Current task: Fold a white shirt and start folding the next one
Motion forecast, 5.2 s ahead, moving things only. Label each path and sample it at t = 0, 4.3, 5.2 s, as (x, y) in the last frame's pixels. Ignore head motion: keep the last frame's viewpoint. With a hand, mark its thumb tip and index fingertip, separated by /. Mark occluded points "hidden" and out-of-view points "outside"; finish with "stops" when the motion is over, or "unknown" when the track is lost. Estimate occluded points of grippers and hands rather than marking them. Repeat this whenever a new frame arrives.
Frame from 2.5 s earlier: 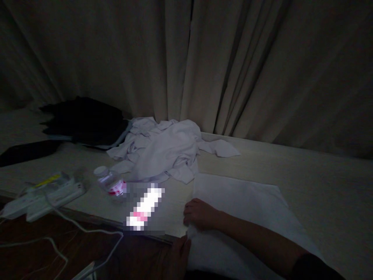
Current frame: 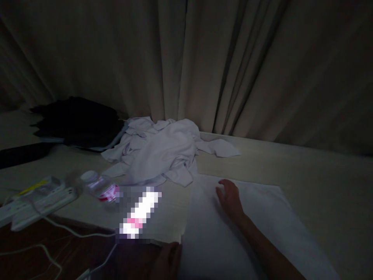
left hand: (178, 247)/(178, 247) (180, 235)/(180, 236) (184, 218)/(183, 221)
right hand: (218, 188)/(218, 183) (333, 271)/(322, 268) (322, 257)/(317, 258)

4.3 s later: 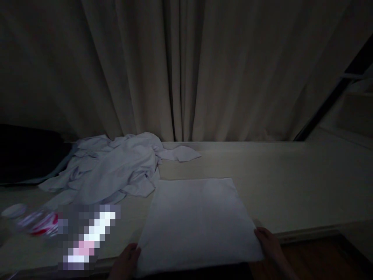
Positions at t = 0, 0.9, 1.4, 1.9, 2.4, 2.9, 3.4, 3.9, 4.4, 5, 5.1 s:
partly folded white shirt: (198, 220) (200, 219) (197, 212) (197, 211) (196, 212) (197, 211) (196, 209) (197, 212) stops
left hand: (138, 246)/(139, 248) (143, 228)/(143, 232) (158, 189)/(155, 193) (157, 184)/(157, 189) (161, 180)/(159, 183) (157, 181)/(159, 180) (183, 181)/(183, 183) (186, 195)/(186, 194) (193, 183)/(193, 183) (196, 183)/(196, 184) (196, 183)/(196, 184)
right hand: (258, 230)/(256, 231) (254, 223)/(253, 224) (233, 185)/(233, 189) (231, 182)/(231, 184) (229, 178)/(230, 181) (231, 179)/(230, 179) (208, 182)/(207, 179) (210, 193)/(208, 190) (211, 186)/(205, 184) (204, 183)/(201, 179) (202, 182)/(200, 179)

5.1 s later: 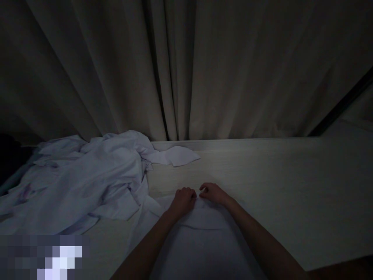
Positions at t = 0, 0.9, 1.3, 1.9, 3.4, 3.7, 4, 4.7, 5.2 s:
partly folded white shirt: (197, 243) (201, 244) (194, 240) (194, 240) (191, 237) (194, 236) (196, 233) stops
left hand: (194, 198)/(195, 198) (152, 212)/(159, 202) (145, 199)/(144, 199) (140, 197)/(137, 205) (140, 210)/(138, 216) (140, 209)/(140, 211) (150, 211)/(149, 202) (159, 218)/(150, 202) (159, 219)/(152, 203)
right hand: (202, 196)/(199, 191) (256, 217)/(245, 201) (235, 190)/(233, 189) (237, 186)/(236, 181) (240, 196)/(242, 202) (241, 195)/(242, 199) (235, 196)/(237, 190) (228, 203)/(232, 190) (228, 205)/(230, 191)

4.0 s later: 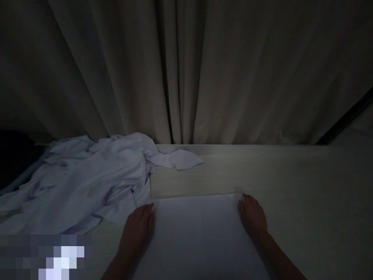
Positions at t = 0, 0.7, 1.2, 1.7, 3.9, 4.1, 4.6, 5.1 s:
left hand: (152, 213)/(152, 204) (161, 221)/(153, 203) (161, 222)/(154, 205) (166, 218)/(158, 202) (150, 191)/(155, 188) stops
right hand: (240, 202)/(241, 196) (231, 210)/(236, 196) (231, 211)/(234, 197) (229, 207)/(232, 196) (240, 186)/(233, 185) stops

